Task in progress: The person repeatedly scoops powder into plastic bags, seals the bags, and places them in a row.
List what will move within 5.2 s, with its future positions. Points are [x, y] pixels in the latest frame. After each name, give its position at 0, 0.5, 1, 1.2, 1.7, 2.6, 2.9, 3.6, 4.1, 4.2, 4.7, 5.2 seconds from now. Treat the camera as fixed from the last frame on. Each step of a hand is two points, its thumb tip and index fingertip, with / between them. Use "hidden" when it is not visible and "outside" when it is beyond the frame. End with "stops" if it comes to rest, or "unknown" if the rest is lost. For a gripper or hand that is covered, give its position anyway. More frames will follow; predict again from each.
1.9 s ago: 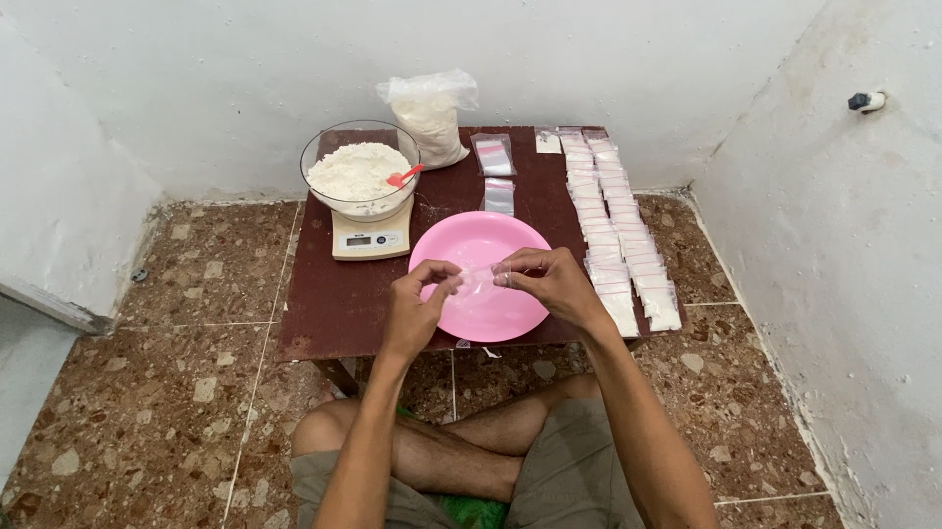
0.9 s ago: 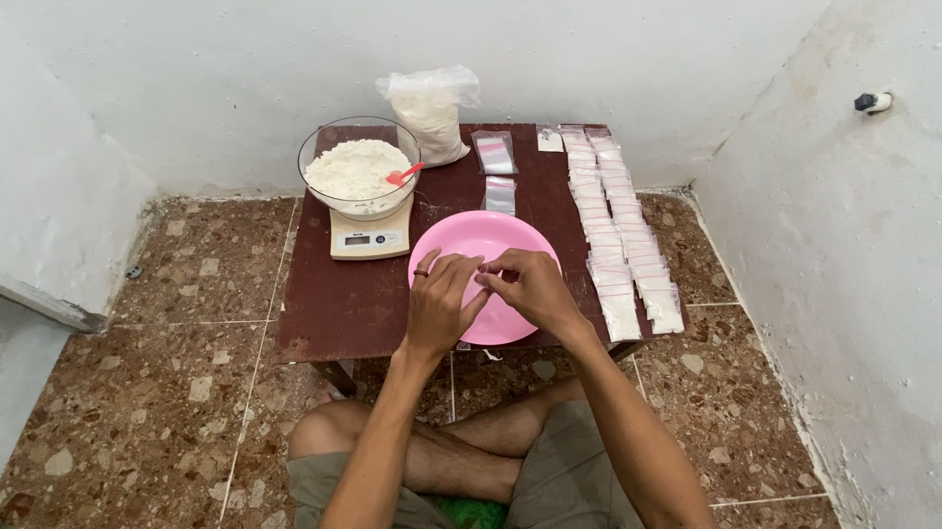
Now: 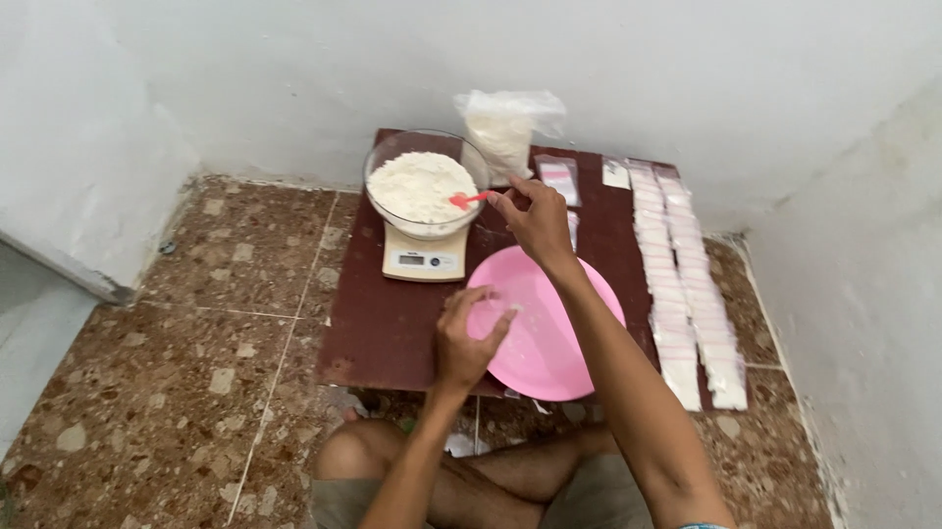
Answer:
small red plastic spoon: [468, 198] [460, 194] [434, 209] [427, 213] [419, 212] [451, 203] [469, 207] [528, 284] [496, 300] [492, 298] [508, 261] [417, 200]
right hand: [489, 198]/[504, 178] [471, 193]/[474, 176] [450, 196]/[446, 192] [448, 198]/[445, 193] [437, 203]/[432, 195] [481, 196]/[479, 192] [504, 199]/[500, 195] [560, 268]/[556, 261] [515, 301]/[507, 298] [516, 296]/[506, 296] [555, 244]/[546, 248] [434, 191]/[429, 184]

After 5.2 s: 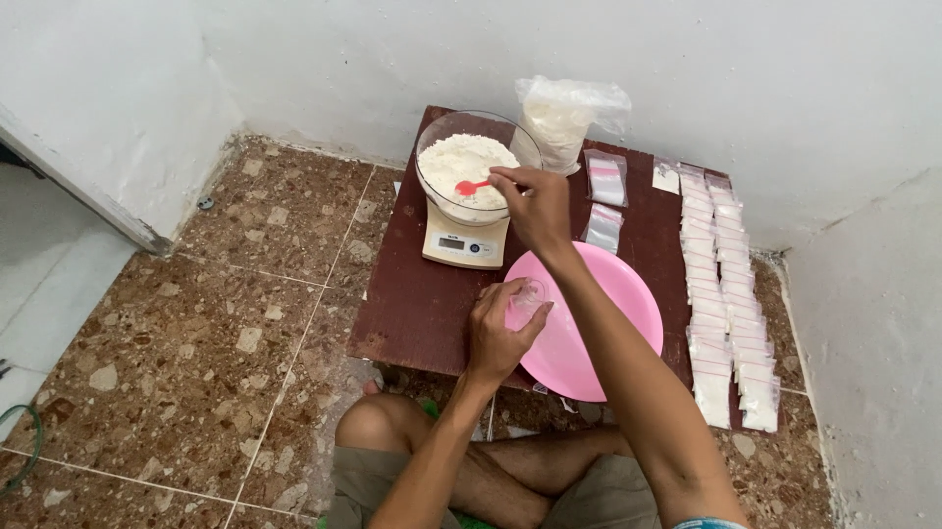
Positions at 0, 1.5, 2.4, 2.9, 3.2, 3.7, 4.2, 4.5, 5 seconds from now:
small red plastic spoon: [474, 185] [570, 266] [545, 300] [552, 296] [554, 298] [549, 303] [565, 215] [516, 180] [513, 192]
right hand: [489, 178]/[486, 170] [613, 257]/[606, 255] [572, 300]/[562, 295] [582, 298]/[576, 298] [584, 302]/[578, 302] [579, 307]/[571, 306] [609, 213]/[603, 209] [530, 169]/[531, 166] [566, 213]/[582, 195]

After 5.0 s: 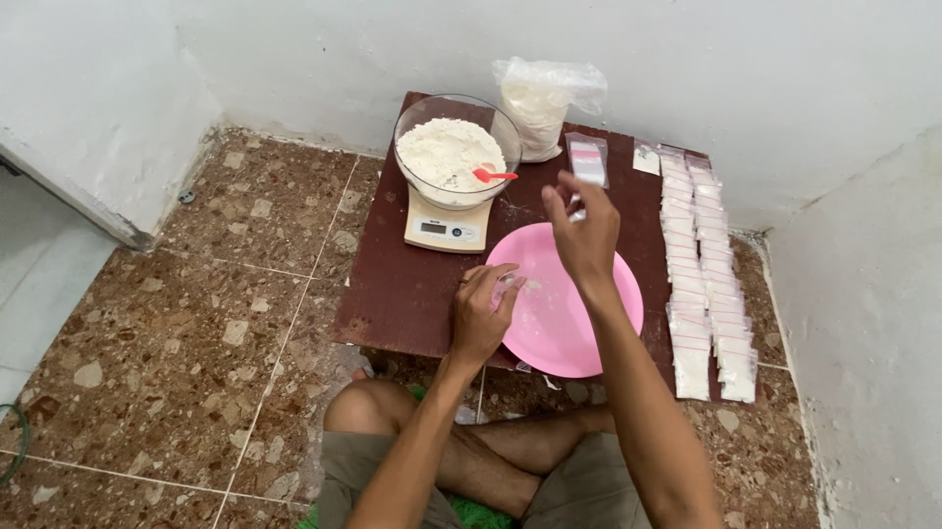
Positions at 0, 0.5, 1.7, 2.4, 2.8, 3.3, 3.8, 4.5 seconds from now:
small clear zip bag: [508, 287] [527, 287] [587, 305] [591, 299] [580, 292] [576, 291] [587, 302] [588, 306]
left hand: [523, 283]/[518, 270] [538, 286]/[535, 275] [584, 327]/[574, 303] [585, 289]/[585, 280] [573, 278]/[573, 271] [579, 279]/[578, 277] [587, 286]/[586, 289] [595, 293]/[587, 294]
right hand: [543, 193]/[558, 175] [545, 285]/[541, 266] [623, 292]/[617, 284] [612, 289]/[609, 285] [598, 282]/[596, 280] [578, 282]/[578, 276] [593, 292]/[596, 292] [600, 298]/[602, 297]

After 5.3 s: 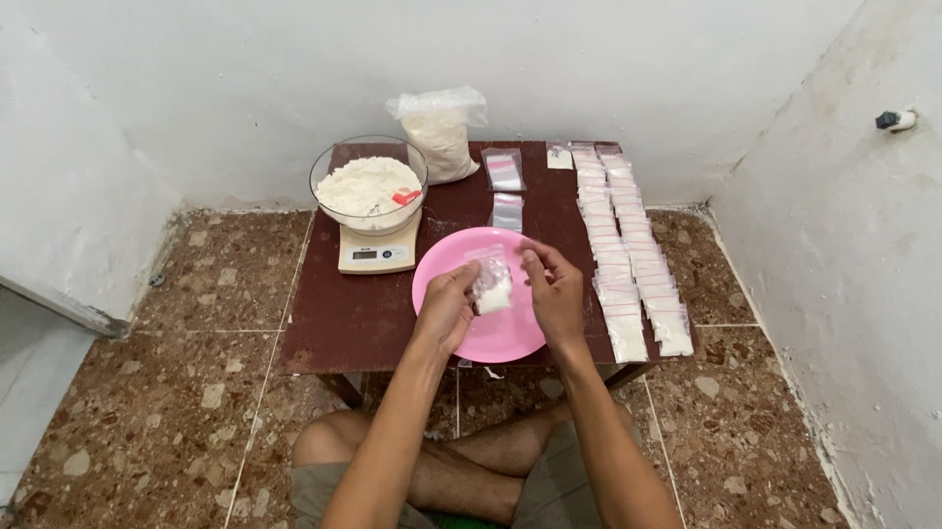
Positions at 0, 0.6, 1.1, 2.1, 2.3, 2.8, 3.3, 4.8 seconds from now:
small clear zip bag: [492, 284] [472, 277] [470, 282] [477, 281] [478, 282] [492, 293] [558, 253] [560, 166]
left hand: [478, 264]/[489, 266] [460, 264]/[467, 265] [458, 266]/[469, 268] [481, 282]/[479, 264] [472, 273]/[479, 261] [485, 274]/[502, 266] [447, 300]/[449, 282] [443, 289]/[429, 257]
right hand: [526, 254]/[521, 244] [450, 349]/[459, 292] [453, 343]/[467, 287] [514, 290]/[510, 281] [516, 286]/[505, 283] [493, 287]/[495, 283] [551, 243]/[553, 235] [561, 159]/[579, 148]

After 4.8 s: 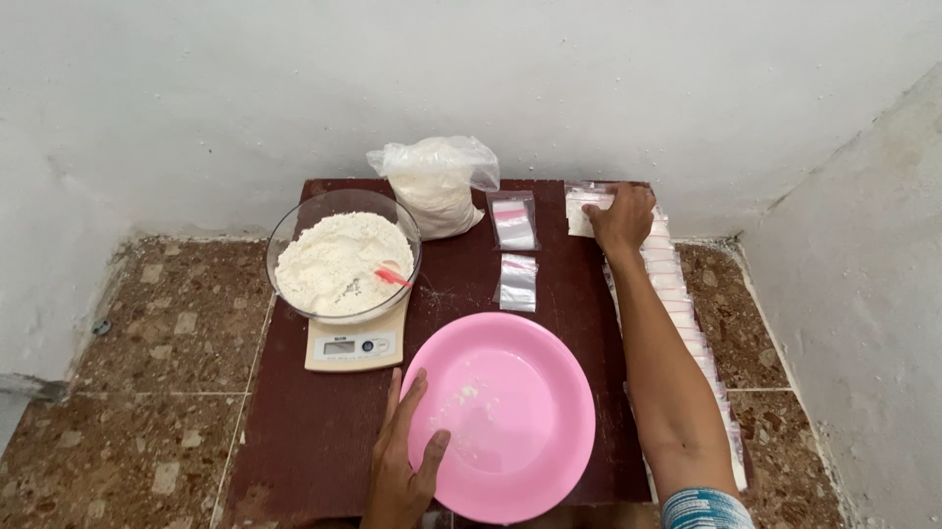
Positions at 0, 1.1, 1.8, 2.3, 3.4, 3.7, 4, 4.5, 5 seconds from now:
small clear zip bag: hidden [519, 289] [524, 285] [529, 289] [548, 383] [521, 412] [479, 380] [491, 396] [484, 422]
left hand: [442, 433]/[424, 377] [445, 450]/[430, 402] [447, 451]/[435, 407] [445, 450]/[434, 408] [447, 455]/[423, 415] [470, 376]/[497, 370] [472, 375]/[464, 347] [481, 392]/[489, 386] [464, 406]/[453, 404]
right hand: [585, 206]/[608, 193] [529, 317]/[536, 303] [529, 305]/[537, 301] [542, 302]/[543, 300] [536, 412]/[547, 417] [511, 451]/[520, 447] [500, 423]/[509, 420] [511, 419]/[504, 403] [509, 431]/[513, 427]

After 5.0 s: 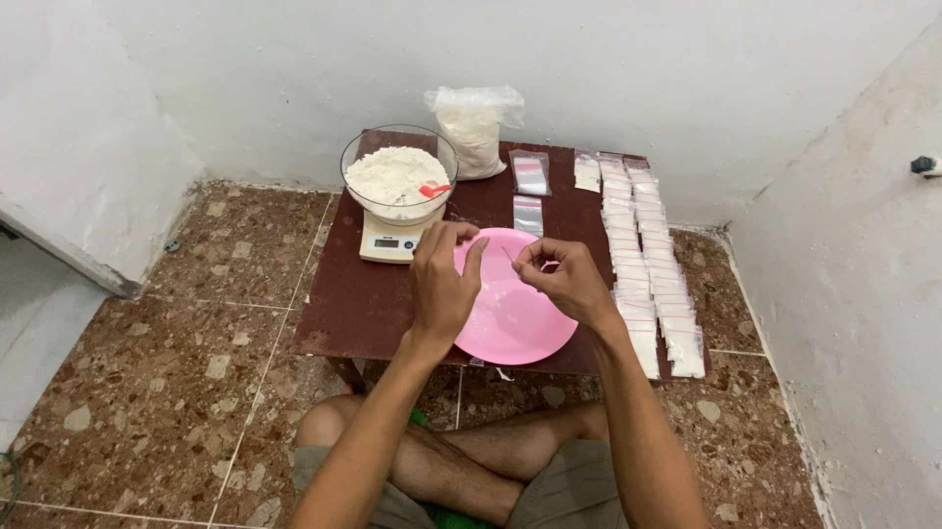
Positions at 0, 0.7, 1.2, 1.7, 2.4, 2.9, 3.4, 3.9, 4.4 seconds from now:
small clear zip bag: [496, 260] [503, 256] [498, 272] [502, 268] [510, 263] stops
left hand: [484, 238]/[476, 237] [497, 264]/[504, 263] [494, 269]/[498, 273] [498, 270]/[496, 280] [501, 262]/[501, 273] [502, 270]/[493, 281] [524, 273]/[512, 233] [520, 271]/[507, 237] [522, 273]/[517, 242]
right hand: [513, 269]/[516, 267] [491, 277]/[496, 277] [497, 272]/[498, 266] [501, 267]/[501, 264] [507, 262]/[505, 259] [520, 254]/[518, 252] [519, 258]/[525, 247] [518, 258]/[512, 249] [520, 265]/[508, 255]

